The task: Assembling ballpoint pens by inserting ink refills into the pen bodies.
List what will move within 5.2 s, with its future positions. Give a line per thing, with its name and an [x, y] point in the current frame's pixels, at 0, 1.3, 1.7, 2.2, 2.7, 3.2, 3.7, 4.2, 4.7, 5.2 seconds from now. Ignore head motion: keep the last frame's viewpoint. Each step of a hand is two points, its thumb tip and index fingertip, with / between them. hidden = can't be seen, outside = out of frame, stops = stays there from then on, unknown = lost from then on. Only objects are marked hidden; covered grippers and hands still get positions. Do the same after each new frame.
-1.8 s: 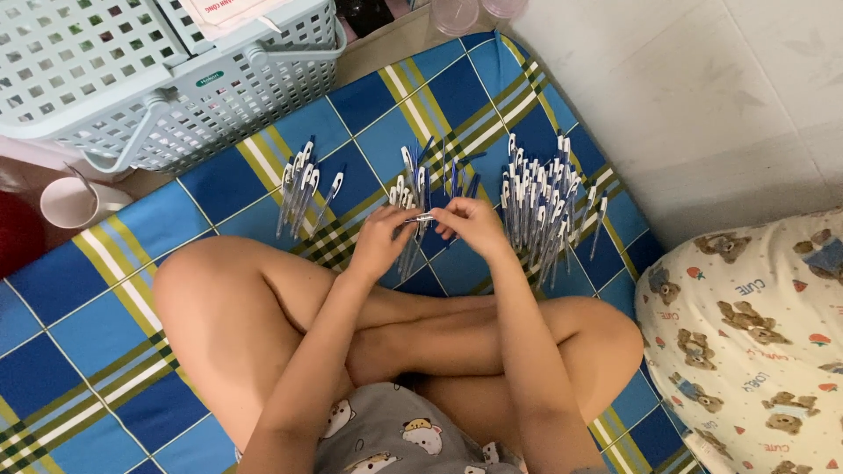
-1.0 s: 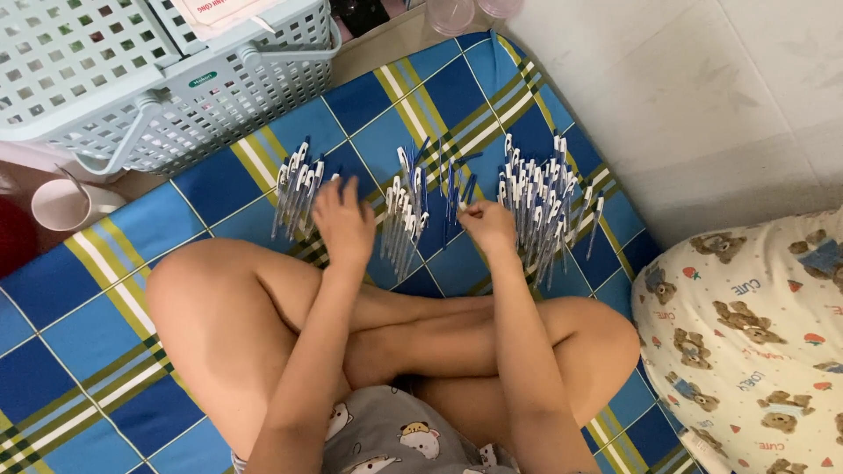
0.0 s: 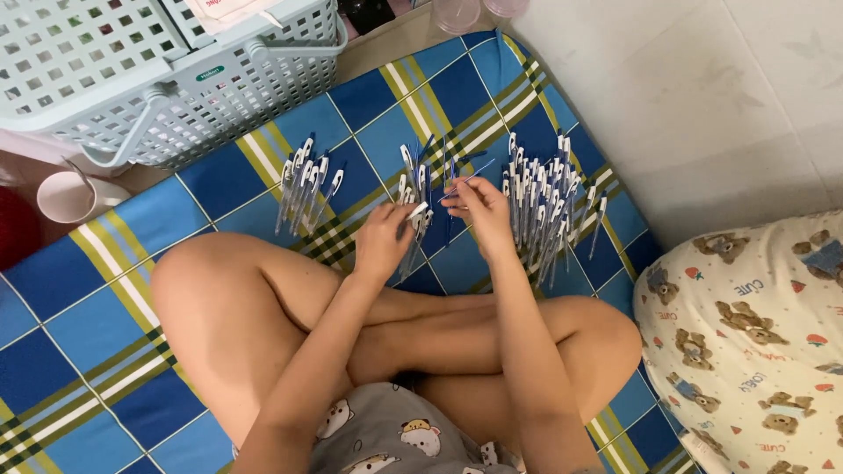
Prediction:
clear pen with white clip: [411, 217] [414, 212] [415, 215] [416, 216] [418, 221] [320, 189] stops
clear pen with white clip: hidden hidden hidden hidden hidden hidden [399, 213] [402, 214] [419, 210] [420, 208]
blue ink refill: hidden [452, 212] [456, 193] [446, 200] [439, 214] hidden hidden hidden hidden hidden
left hand: [406, 222]/[415, 207] [411, 218]/[423, 198] [418, 220]/[426, 202] [420, 221]/[428, 203] [418, 226]/[431, 210] [334, 203]/[327, 181] [405, 215]/[393, 201] [402, 221]/[401, 208] [409, 218]/[413, 211] [411, 218]/[413, 210]
right hand: [462, 185]/[453, 185] [442, 225]/[450, 223] [463, 188]/[458, 183] [455, 192]/[451, 189] [436, 197]/[446, 232] [443, 237]/[448, 232] [449, 205]/[455, 208] [455, 204]/[453, 199] [463, 185]/[462, 179] [439, 201]/[441, 192]

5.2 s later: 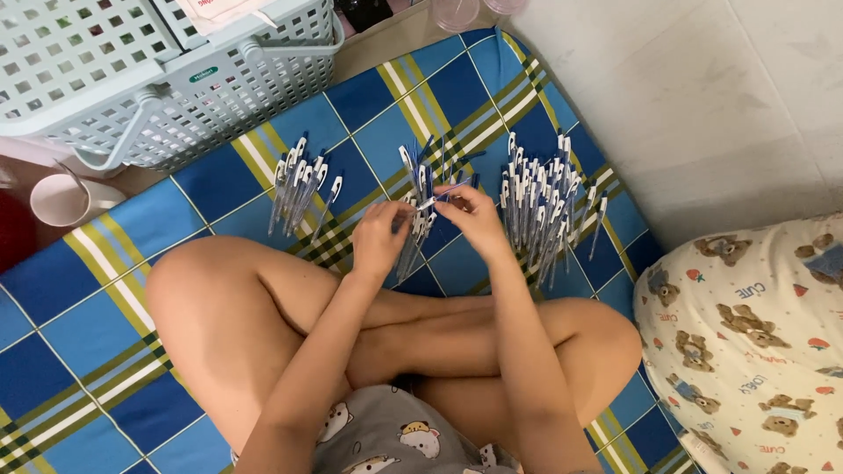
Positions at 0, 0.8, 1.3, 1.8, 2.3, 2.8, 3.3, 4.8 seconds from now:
clear pen with white clip: [416, 209] [415, 208] [416, 208] [414, 213] [418, 217] [423, 223] [344, 200] [339, 205]
blue ink refill: [444, 195] [460, 188] [448, 192] [447, 206] [447, 210] [443, 217] hidden hidden
left hand: [408, 219]/[409, 211] [413, 214]/[409, 209] [412, 216]/[409, 210] [408, 219]/[407, 214] [415, 223]/[413, 217] [417, 228]/[418, 222] [353, 198]/[341, 187] [418, 201]/[411, 211]
right hand: [436, 203]/[438, 194] [469, 188]/[466, 174] [461, 186]/[460, 180] [454, 199]/[456, 209] [455, 211]/[452, 203] [448, 204]/[454, 225] [440, 226]/[444, 232] [445, 197]/[443, 197]

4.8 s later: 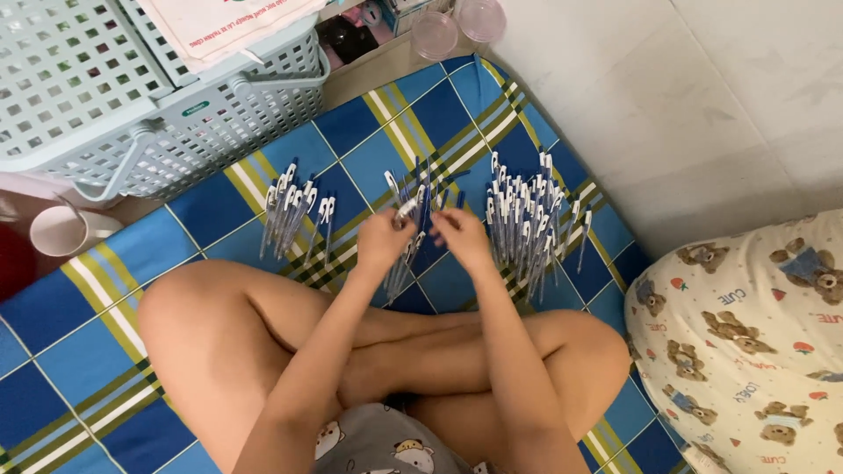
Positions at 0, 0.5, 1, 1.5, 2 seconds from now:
clear pen with white clip: [400, 216] [404, 248] [409, 245] stops
left hand: [408, 221]/[402, 230] [415, 260]/[409, 260] [411, 242]/[416, 241] stops
right hand: [433, 216]/[432, 216] [418, 223]/[421, 221] [452, 200]/[460, 191] [430, 211]/[435, 204] [441, 214]/[438, 209]

